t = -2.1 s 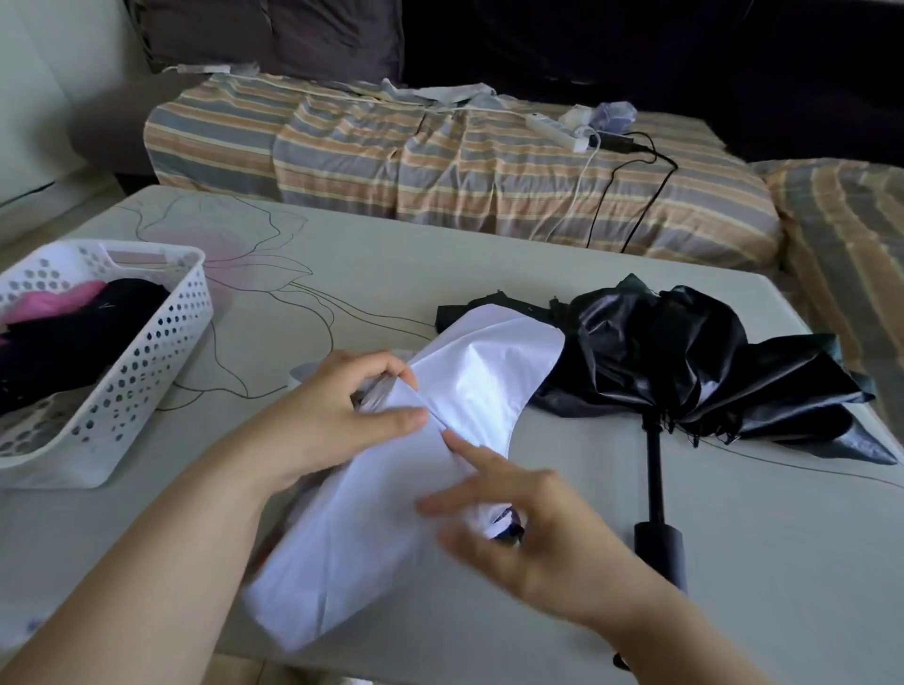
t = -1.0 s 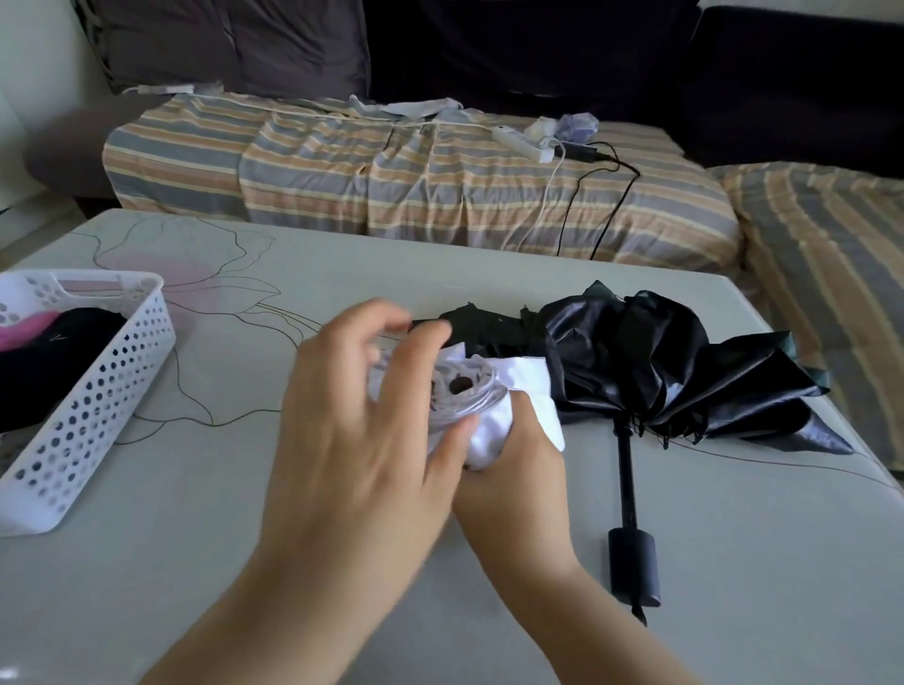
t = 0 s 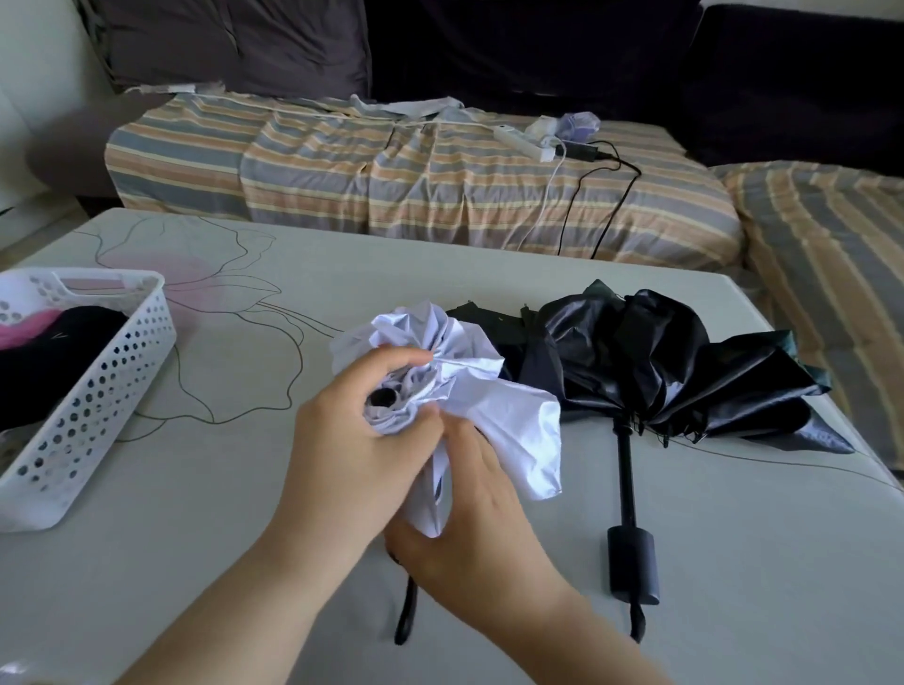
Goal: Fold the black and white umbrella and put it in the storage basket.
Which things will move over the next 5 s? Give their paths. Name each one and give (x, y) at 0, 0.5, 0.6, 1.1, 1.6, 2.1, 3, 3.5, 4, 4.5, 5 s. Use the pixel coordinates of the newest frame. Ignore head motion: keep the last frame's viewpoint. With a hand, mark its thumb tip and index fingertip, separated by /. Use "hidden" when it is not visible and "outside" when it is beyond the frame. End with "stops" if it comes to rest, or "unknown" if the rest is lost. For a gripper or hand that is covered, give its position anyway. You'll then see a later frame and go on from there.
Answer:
white folding umbrella: (445, 395) (440, 404) (445, 406) (469, 430) (457, 429) (466, 441) (490, 447) (489, 448) (466, 448) (471, 446) (451, 436)
left hand: (437, 407)/(448, 361) (405, 406)/(414, 367) (410, 406)/(419, 373) (457, 439)/(441, 412) (457, 441)/(450, 395) (430, 434)/(437, 422) (448, 452)/(453, 444) (458, 461)/(471, 443) (436, 443)/(451, 422) (426, 447)/(438, 422) (422, 449)/(434, 403)
right hand: (386, 506)/(404, 412) (535, 435)/(535, 392) (536, 459)/(534, 446) (528, 436)/(533, 414) (450, 451)/(469, 458) (508, 421)/(515, 425) (569, 368)/(571, 357) (503, 424)/(506, 408) (474, 468)/(502, 440) (515, 427)/(518, 402) (527, 507)/(496, 501)

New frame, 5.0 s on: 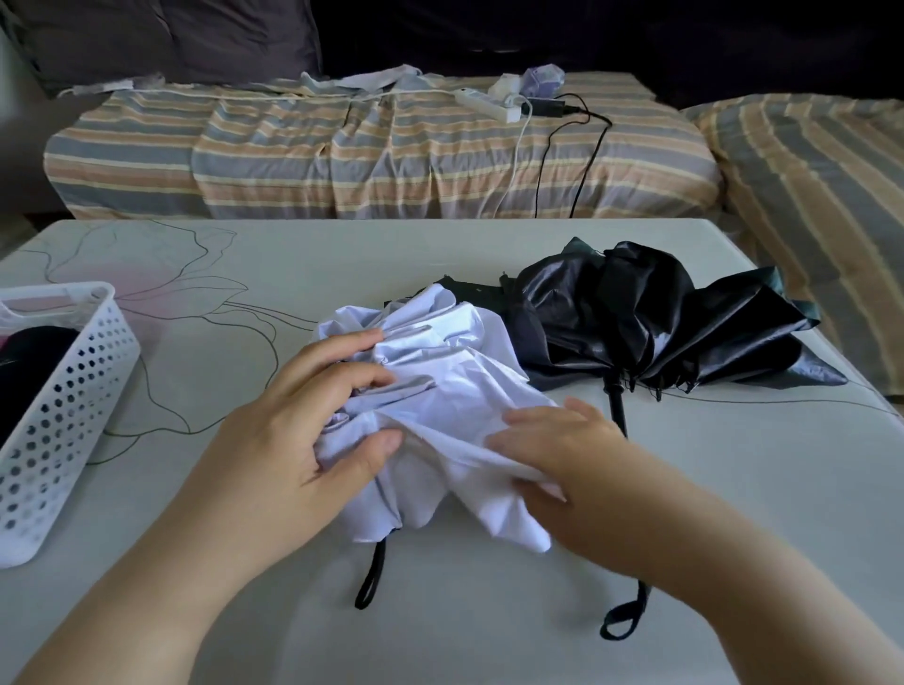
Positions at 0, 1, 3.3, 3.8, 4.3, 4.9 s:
white folding umbrella: (428, 417) (415, 432) (394, 436) (397, 437) (410, 452) (416, 466)
right hand: (516, 480)/(486, 477) (437, 500)/(431, 478) (412, 460)/(423, 449) (422, 478)/(433, 486) (422, 477)/(446, 407) (460, 495)/(406, 471)

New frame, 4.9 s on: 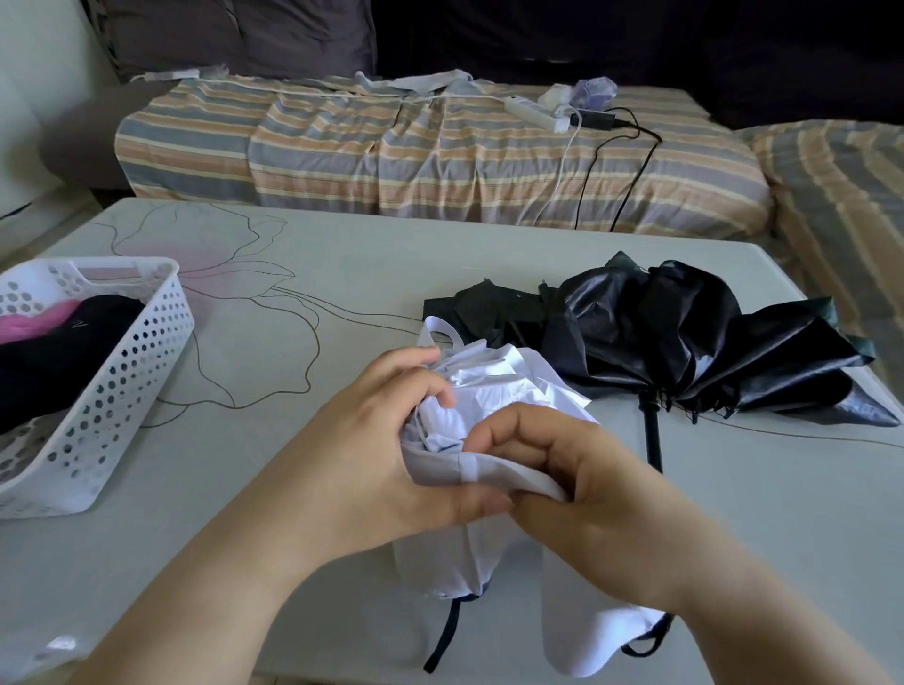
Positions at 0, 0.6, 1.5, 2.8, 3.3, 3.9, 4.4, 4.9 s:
white folding umbrella: (466, 459) (469, 468) (470, 450) (482, 385) (485, 403) (485, 415) (471, 424) (456, 396)
left hand: (510, 540)/(466, 416) (424, 429)/(465, 419) (391, 444)/(486, 398) (453, 395)/(464, 368) (455, 389)/(460, 370) (417, 399)/(460, 416) (449, 392)/(478, 382) (392, 354)/(410, 350)
right hand: (504, 493)/(460, 463) (525, 511)/(428, 500) (473, 431)/(517, 457) (487, 410)/(495, 410) (520, 409)/(519, 393) (532, 419)/(502, 413) (470, 396)/(474, 405) (494, 499)/(491, 447)

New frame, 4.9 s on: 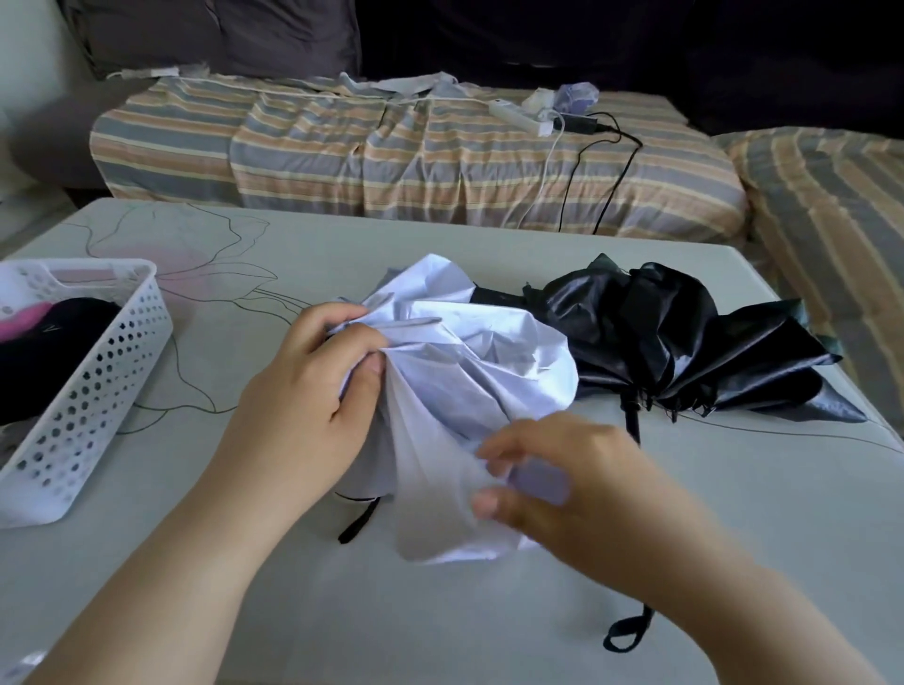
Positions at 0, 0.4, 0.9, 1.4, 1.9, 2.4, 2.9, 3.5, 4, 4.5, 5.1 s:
white folding umbrella: (438, 398) (458, 409) (481, 452) (483, 448) (481, 446) (448, 401) (449, 396) (470, 394) (491, 384) (508, 387) (455, 381)
left hand: (373, 357)/(392, 353) (409, 376)/(422, 376) (458, 423)/(487, 426) (468, 414)/(480, 399) (470, 412)/(488, 399) (420, 376)/(427, 354) (393, 371)/(404, 353) (402, 372)/(409, 360) (420, 377)/(426, 363) (443, 397)/(451, 380) (381, 377)/(386, 368)
right hand: (476, 500)/(473, 449) (518, 380)/(499, 357) (469, 417)/(476, 401) (477, 404)/(497, 377) (485, 400)/(512, 388) (472, 497)/(473, 454) (588, 388)/(588, 401) (629, 324)/(630, 299) (674, 314)/(667, 290) (690, 318)/(674, 292) (639, 330)/(604, 313)

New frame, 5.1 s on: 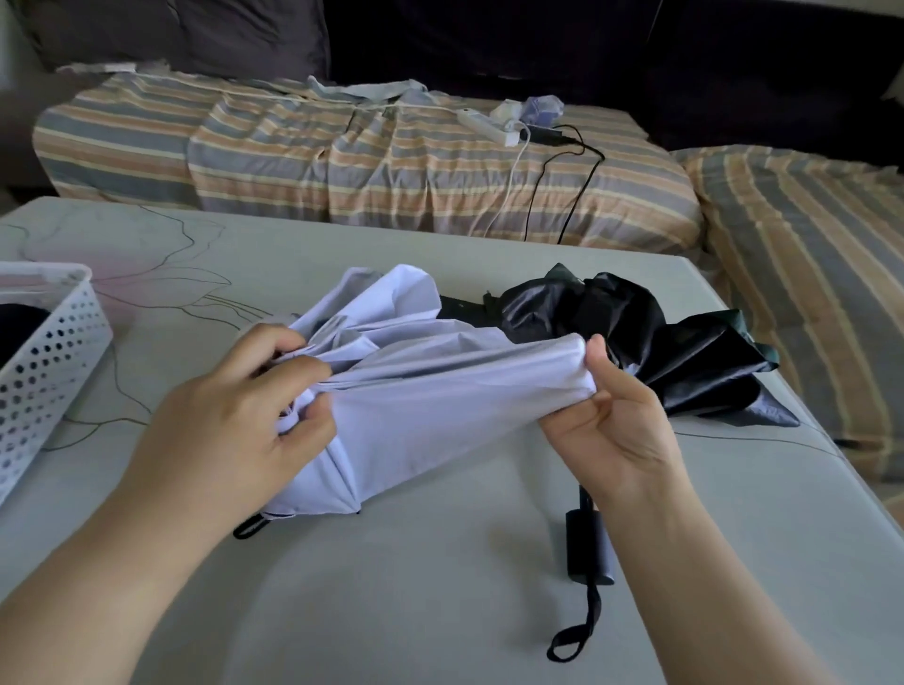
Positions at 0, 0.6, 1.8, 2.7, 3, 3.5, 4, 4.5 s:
white folding umbrella: (395, 393) (420, 409) (385, 396) (395, 434) (397, 443) (385, 441) (399, 449) (401, 457)
left hand: (313, 389)/(322, 379) (355, 410)/(366, 406) (313, 400)/(324, 383) (343, 424)/(361, 410) (349, 431)/(365, 430) (347, 420)/(370, 409) (367, 423)/(382, 414) (374, 432)/(395, 416)
right hand: (575, 341)/(551, 323) (585, 366)/(601, 333) (545, 429)/(568, 423) (394, 456)/(436, 474) (408, 406)/(399, 383) (397, 423)/(405, 430) (409, 391)/(415, 405) (394, 411)/(398, 409)

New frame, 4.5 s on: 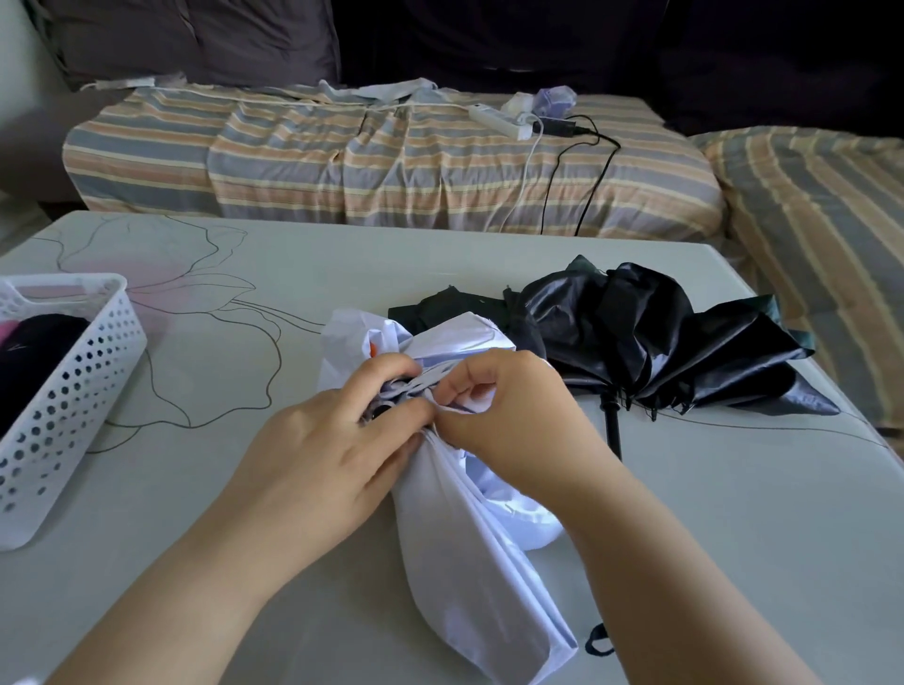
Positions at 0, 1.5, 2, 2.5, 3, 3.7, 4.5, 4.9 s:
white folding umbrella: (435, 452) (410, 410) (402, 414) (403, 400) (406, 399) (412, 412) stops
left hand: (408, 427)/(427, 411) (349, 388)/(359, 381) (328, 383)/(342, 369) (340, 395)/(362, 375) (343, 391)/(365, 369) (348, 387)/(362, 376) (376, 399)/(384, 374) (385, 409)/(393, 360)
right hand: (426, 407)/(430, 405) (511, 442)/(528, 459) (483, 382)/(462, 415) (565, 348)/(565, 321) (600, 333)/(578, 318) (442, 418)/(446, 416) (459, 424)/(466, 441) (452, 429)/(428, 399)

